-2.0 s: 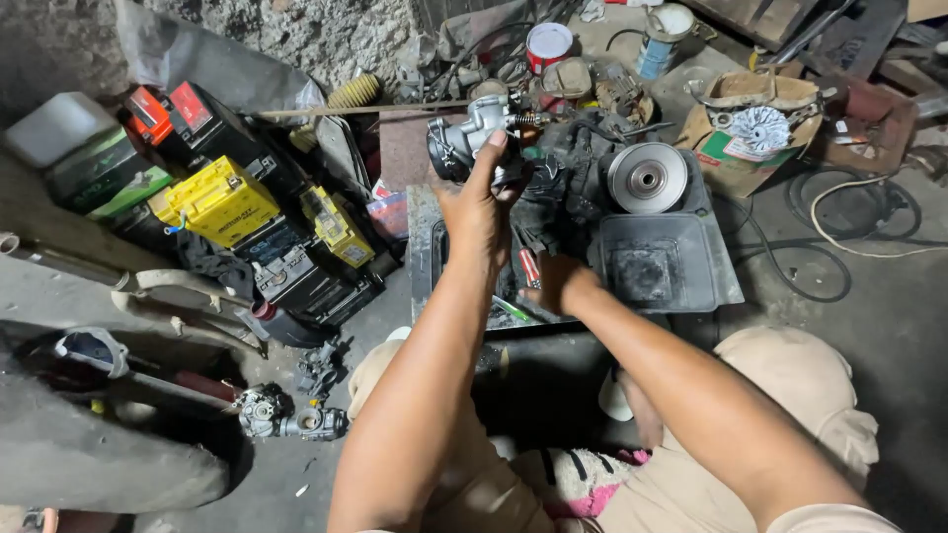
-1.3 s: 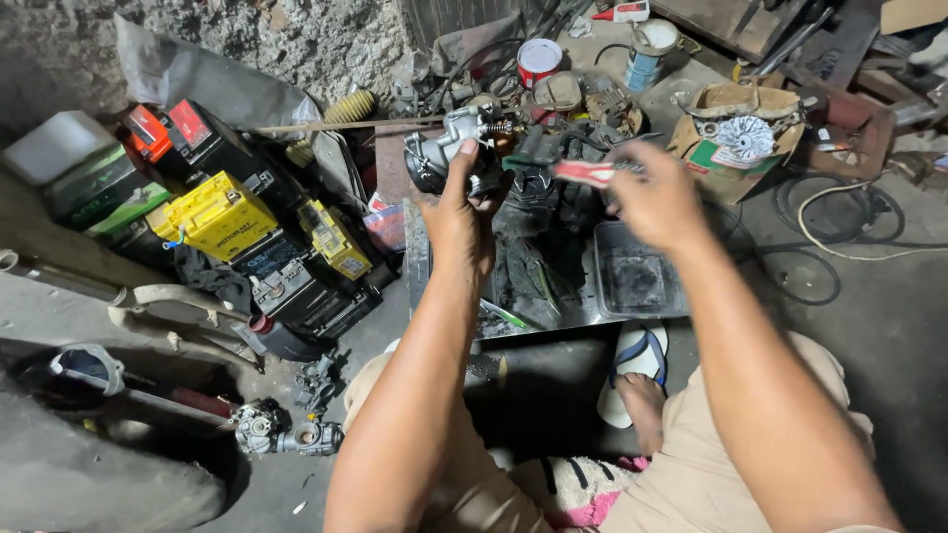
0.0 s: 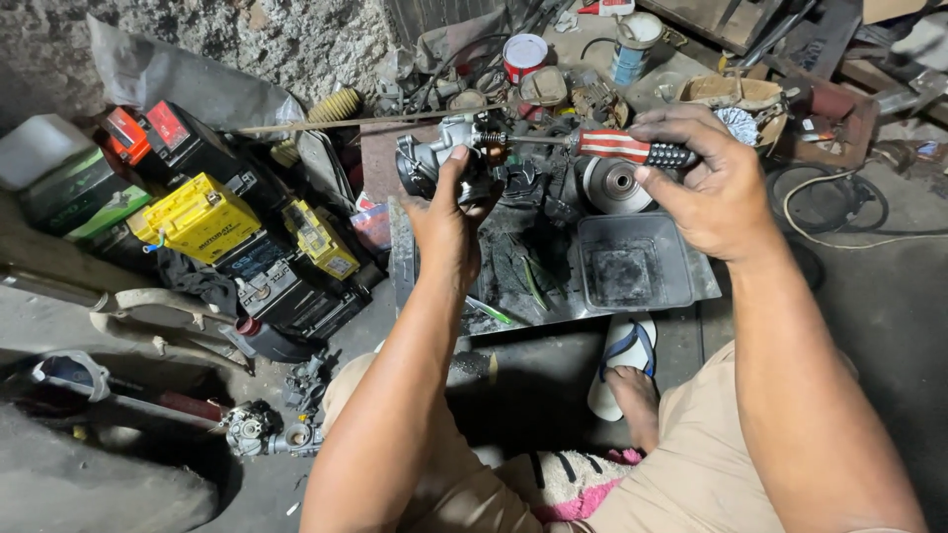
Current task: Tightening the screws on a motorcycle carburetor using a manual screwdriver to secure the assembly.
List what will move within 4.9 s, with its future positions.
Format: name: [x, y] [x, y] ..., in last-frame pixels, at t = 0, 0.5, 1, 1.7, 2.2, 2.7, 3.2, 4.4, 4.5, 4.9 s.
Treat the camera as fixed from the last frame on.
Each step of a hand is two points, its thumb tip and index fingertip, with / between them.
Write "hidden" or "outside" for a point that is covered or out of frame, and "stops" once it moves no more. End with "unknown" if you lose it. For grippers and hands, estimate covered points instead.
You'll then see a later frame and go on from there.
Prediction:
silver motorcycle carburetor: [444, 154] [437, 156] [437, 153] [433, 156] [426, 158] [433, 160] [428, 160] [423, 169] stops
screwdriver with American flag handle: [610, 145] [603, 152] [607, 152] [606, 161] [598, 158] [606, 157] [603, 156] [591, 164] stops
left hand: [465, 148]/[426, 166] [455, 152]/[417, 168] [464, 155]/[403, 167] [456, 172]/[396, 174] [446, 178]/[394, 181] [453, 182]/[398, 184] [451, 181]/[396, 184] [445, 178]/[387, 180] [447, 185]/[392, 187] [441, 196]/[395, 199]
right hand: [637, 168]/[642, 131] [638, 164]/[636, 128] [635, 157]/[634, 128] [655, 144]/[644, 142] [643, 164]/[645, 144] [657, 156]/[656, 132] [663, 145]/[648, 131] [653, 142]/[636, 165] [665, 134]/[640, 174] [652, 147]/[633, 157]

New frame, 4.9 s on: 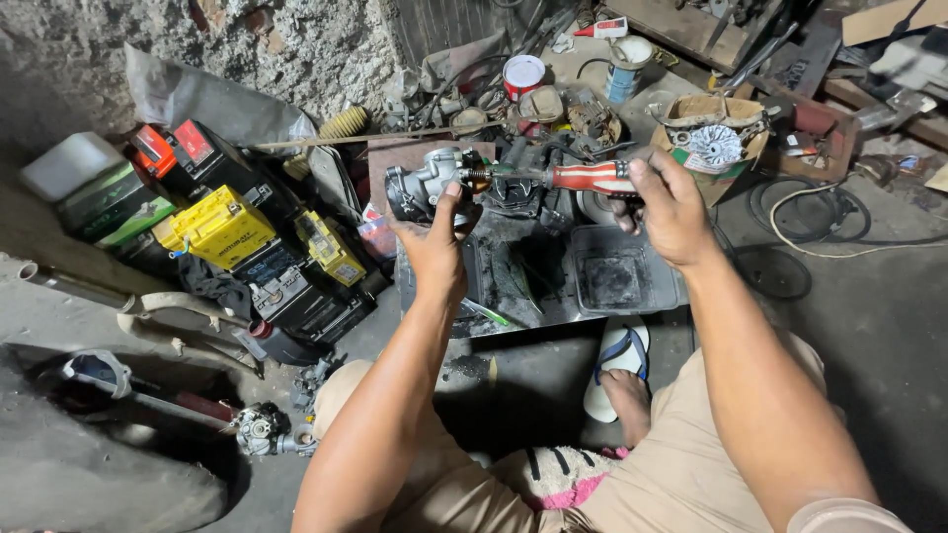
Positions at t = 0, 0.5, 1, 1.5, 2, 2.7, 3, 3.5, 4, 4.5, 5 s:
left hand: [445, 207]/[402, 210] [449, 193]/[398, 199] [452, 188]/[398, 197] [450, 195]/[398, 203] [453, 197]/[401, 205] [451, 190]/[396, 197] [459, 184]/[405, 191] [459, 191]/[401, 196] [450, 181]/[396, 190] [455, 185]/[402, 190] [460, 198]/[410, 202]
right hand: [632, 165]/[617, 173] [623, 172]/[615, 177] [617, 172]/[621, 155] [618, 176]/[620, 162] [630, 165]/[623, 184] [624, 169]/[621, 162] [644, 157]/[626, 159] [626, 169]/[632, 153] [620, 175]/[619, 180] [647, 153]/[632, 175] [645, 148]/[633, 180]

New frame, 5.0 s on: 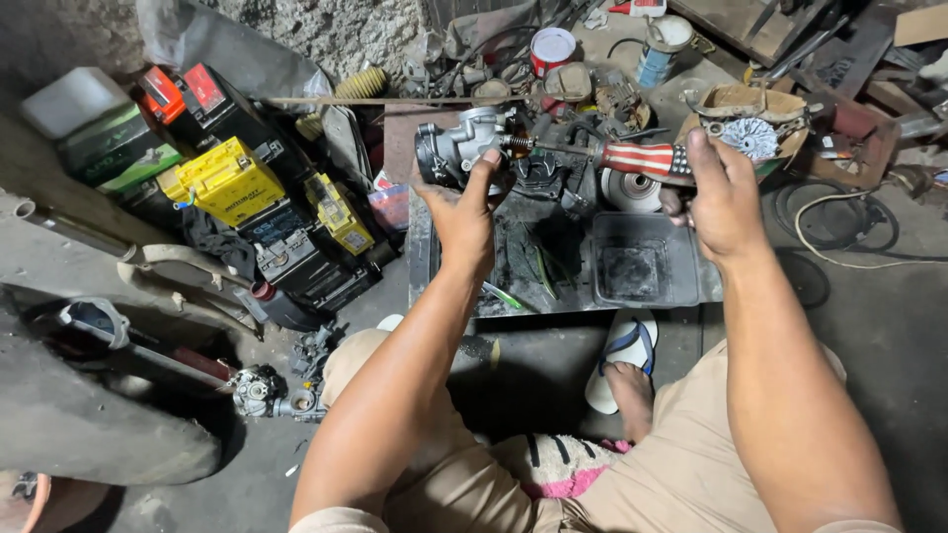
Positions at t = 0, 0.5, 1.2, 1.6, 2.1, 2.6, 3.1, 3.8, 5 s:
right hand: [695, 129]/[675, 164] [689, 142]/[670, 150] [688, 133]/[673, 161] [672, 147]/[674, 135] [682, 147]/[681, 126] [666, 164]/[668, 134] [665, 152]/[666, 141] [699, 132]/[675, 164] [686, 137]/[671, 156]

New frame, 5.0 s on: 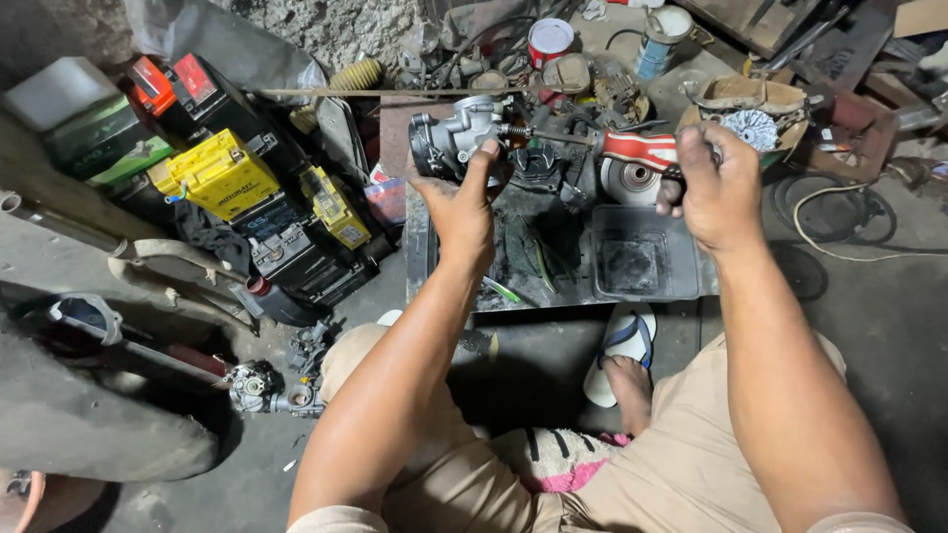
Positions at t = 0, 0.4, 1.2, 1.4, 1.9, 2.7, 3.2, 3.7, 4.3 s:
right hand: [691, 130]/[675, 148] [682, 143]/[687, 113] [667, 147]/[675, 121] [667, 137]/[661, 136] [680, 142]/[686, 111] [667, 149]/[665, 124] [697, 125]/[668, 169] [672, 140]/[665, 155] [659, 150]/[666, 132]

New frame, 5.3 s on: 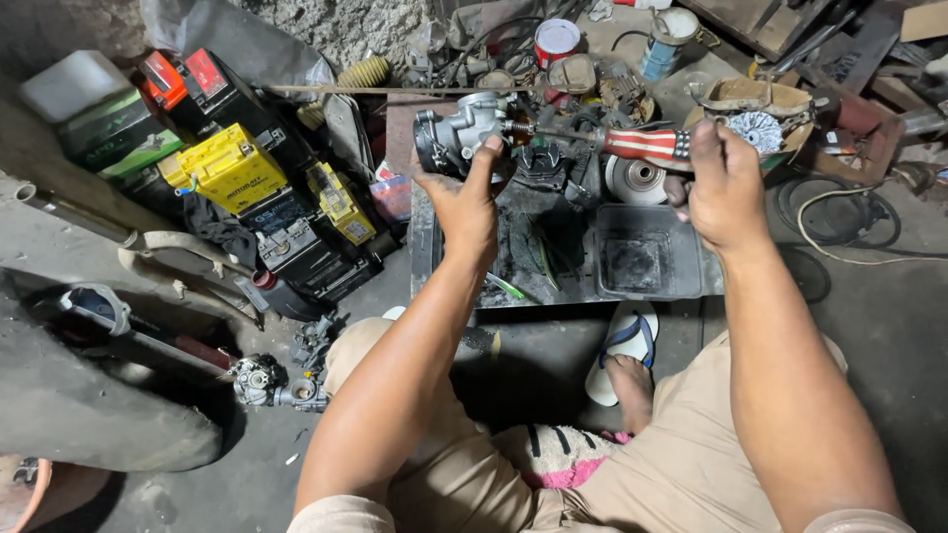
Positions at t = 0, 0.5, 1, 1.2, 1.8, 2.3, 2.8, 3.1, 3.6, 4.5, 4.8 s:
screwdriver with American flag handle: [633, 144] [636, 138] [634, 148] [632, 140] [625, 147] [637, 147] [626, 146] [613, 154] [618, 153] [616, 160] [613, 153]
left hand: [486, 157]/[429, 159] [493, 142]/[411, 163] [490, 153]/[428, 155] [484, 151]/[424, 153] [476, 156]/[416, 158] [485, 168]/[429, 165] [416, 134]/[443, 142] [432, 126]/[417, 140] [431, 121]/[438, 130] [435, 125]/[421, 134] [435, 118]/[423, 130]
right hand: [709, 117]/[679, 157] [682, 144]/[691, 125] [697, 124]/[682, 153] [670, 152]/[681, 127] [678, 138]/[667, 134] [696, 120]/[682, 161] [682, 130]/[668, 131] [662, 142]/[654, 182] [651, 159]/[652, 148] [668, 133]/[656, 179] [641, 168]/[653, 137]

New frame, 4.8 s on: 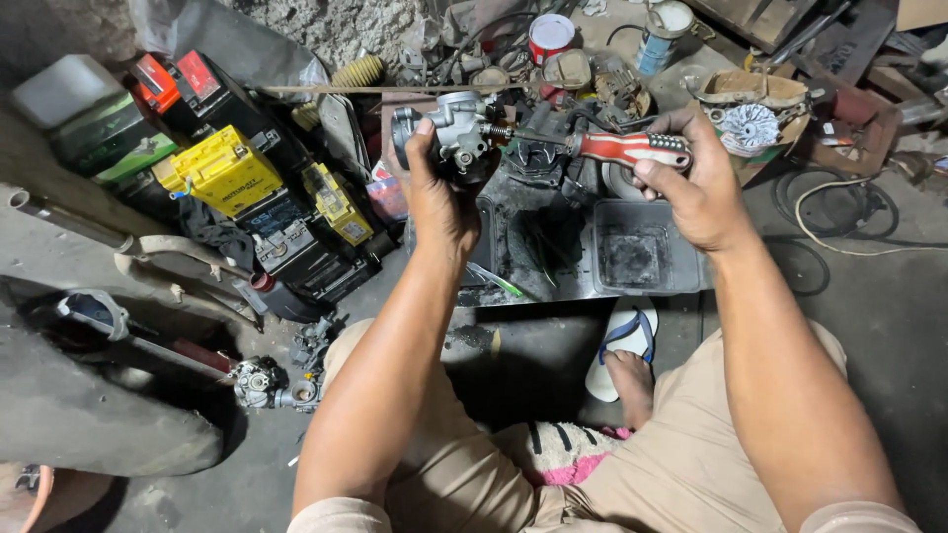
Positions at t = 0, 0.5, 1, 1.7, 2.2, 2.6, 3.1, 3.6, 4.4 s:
left hand: [429, 116]/[417, 129] [424, 122]/[432, 134] [419, 130]/[439, 156] [428, 120]/[453, 134] [438, 118]/[447, 129] [417, 125]/[440, 139] [420, 123]/[449, 129] [423, 125]/[447, 141] [429, 121]/[446, 139]
right hand: [637, 163]/[649, 132] [659, 136]/[649, 147] [671, 124]/[655, 154] [670, 125]/[657, 153] [675, 128]/[668, 147] [653, 143]/[651, 130] [669, 128]/[655, 132] [672, 124]/[653, 158] [654, 139]/[651, 147]

